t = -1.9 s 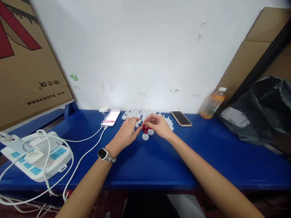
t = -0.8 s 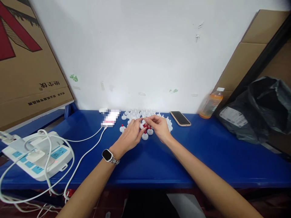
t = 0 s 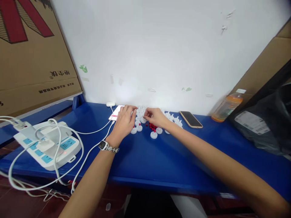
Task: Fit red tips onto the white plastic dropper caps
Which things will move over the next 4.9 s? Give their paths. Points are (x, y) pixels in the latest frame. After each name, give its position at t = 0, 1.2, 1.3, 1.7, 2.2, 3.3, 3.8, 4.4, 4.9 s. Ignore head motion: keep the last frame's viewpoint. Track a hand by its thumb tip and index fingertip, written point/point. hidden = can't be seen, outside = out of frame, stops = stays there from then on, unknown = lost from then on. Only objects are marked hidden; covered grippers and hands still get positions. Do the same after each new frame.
white dropper cap: hidden (143, 118) (144, 118) (145, 118) (152, 122) (150, 122) (145, 124) stops
white dropper cap: hidden hidden hidden hidden hidden (134, 131) (134, 131) (133, 129) (134, 124)
small red tip: hidden hidden hidden hidden (155, 118) (148, 118) hidden hidden hidden
left hand: (136, 111)/(138, 110) (146, 120)/(146, 115) (147, 120)/(147, 115) (147, 121)/(147, 116) (153, 124)/(153, 118) (141, 122)/(137, 115) (141, 126)/(138, 126) (140, 126)/(134, 121) (137, 124)/(136, 121)
right hand: (145, 117)/(145, 118) (148, 125)/(149, 124) (147, 125)/(149, 124) (147, 125)/(149, 126) (156, 116)/(156, 118) (149, 118)/(150, 119) (144, 121)/(144, 117) (141, 117)/(142, 117) (141, 110)/(142, 111)

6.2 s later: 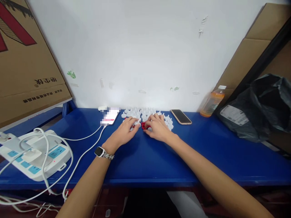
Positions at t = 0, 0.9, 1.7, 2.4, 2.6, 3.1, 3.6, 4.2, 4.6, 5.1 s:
white dropper cap: (137, 123) (143, 126) (152, 129) (152, 130) (152, 130) (152, 130) hidden hidden hidden hidden
white dropper cap: hidden hidden hidden hidden hidden (140, 114) (133, 120) (138, 121) (142, 122) (140, 116)
small red tip: hidden hidden hidden hidden hidden hidden hidden (144, 118) (144, 118) (143, 112)
left hand: (140, 124)/(141, 122) (145, 128)/(144, 129) (132, 120)/(132, 121) (133, 121)/(132, 122) (134, 121)/(133, 122) (137, 121)/(135, 116) (136, 122)/(135, 118) (141, 124)/(141, 119) (144, 125)/(144, 118) (140, 120)/(135, 107)
right hand: (145, 130)/(147, 129) (145, 120)/(148, 124) (148, 130)/(149, 131) (140, 117)/(139, 115) (139, 115)/(139, 113) (141, 111)/(142, 113) (140, 130)/(141, 129) (144, 117)/(145, 118) (144, 116)/(146, 118) (143, 111)/(147, 113)

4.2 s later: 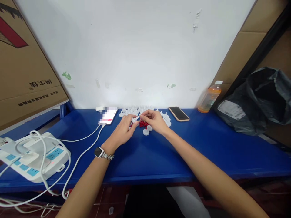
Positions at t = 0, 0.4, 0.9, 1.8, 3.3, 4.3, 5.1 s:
white dropper cap: hidden hidden hidden hidden (130, 120) (136, 123) (139, 126)
small red tip: (140, 117) (140, 117) (138, 110) hidden hidden hidden hidden
left hand: (137, 122)/(137, 118) (140, 123)/(141, 117) (136, 119)/(131, 106) (124, 117)/(124, 116) (135, 121)/(133, 123) (140, 126)/(140, 119) (128, 118)/(130, 115)
right hand: (140, 116)/(141, 117) (140, 115)/(142, 117) (138, 110)/(143, 112) (129, 117)/(134, 115) (141, 125)/(142, 125) (138, 117)/(141, 117) (141, 123)/(140, 123)

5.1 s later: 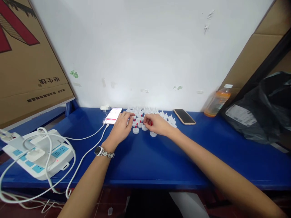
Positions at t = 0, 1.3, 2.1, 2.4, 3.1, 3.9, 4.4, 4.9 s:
white dropper cap: hidden (142, 123) (143, 125) (144, 121) (146, 126) (170, 122) hidden hidden
left hand: (134, 118)/(136, 116) (146, 125)/(145, 122) (147, 127)/(146, 125) (148, 126)/(146, 118) (150, 129)/(150, 120) (158, 135)/(152, 129) (152, 123)/(151, 123) (137, 119)/(136, 122)
right hand: (147, 124)/(145, 124) (150, 125)/(151, 126) (152, 125)/(153, 127) (150, 118)/(149, 119) (149, 119)/(152, 121) (167, 116)/(172, 120) (160, 130)/(163, 131) (150, 123)/(150, 123)

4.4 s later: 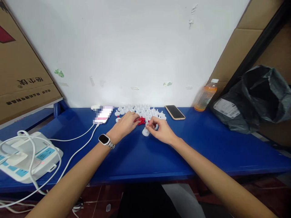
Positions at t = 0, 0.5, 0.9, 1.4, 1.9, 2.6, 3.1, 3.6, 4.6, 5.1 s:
left hand: (141, 121)/(140, 122) (125, 118)/(126, 121) (122, 118)/(123, 120) (120, 118)/(121, 119) (120, 119)/(123, 117) (131, 121)/(131, 116) (134, 123)/(134, 118) (134, 123)/(136, 114) (129, 122)/(130, 123) (133, 121)/(133, 115)
right hand: (147, 127)/(150, 129) (138, 121)/(139, 122) (128, 114)/(128, 113) (126, 115)/(129, 115) (127, 109)/(127, 108) (138, 118)/(138, 120) (138, 117)/(140, 120) (135, 113)/(138, 118) (138, 114)/(139, 115) (135, 112)/(136, 116)

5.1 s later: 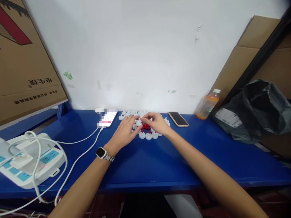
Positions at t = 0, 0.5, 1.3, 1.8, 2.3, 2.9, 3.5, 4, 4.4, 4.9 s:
white dropper cap: (138, 122) (137, 125) (140, 125) (139, 121) (134, 113) (130, 118) (132, 123) hidden hidden hidden
small red tip: hidden (145, 125) (142, 121) (141, 116) hidden hidden hidden hidden hidden hidden
left hand: (141, 126)/(140, 120) (141, 128)/(141, 124) (143, 128)/(143, 126) (142, 124)/(140, 120) (130, 120)/(129, 116) (126, 123)/(127, 122) (126, 124)/(127, 124) stops
right hand: (143, 117)/(142, 120) (146, 126)/(148, 126) (143, 121)/(143, 121) (143, 116)/(139, 118) (137, 111)/(136, 112) (131, 114)/(130, 116) (133, 120)/(132, 122) (126, 119)/(129, 117) (129, 118)/(128, 117) (126, 121)/(129, 123)

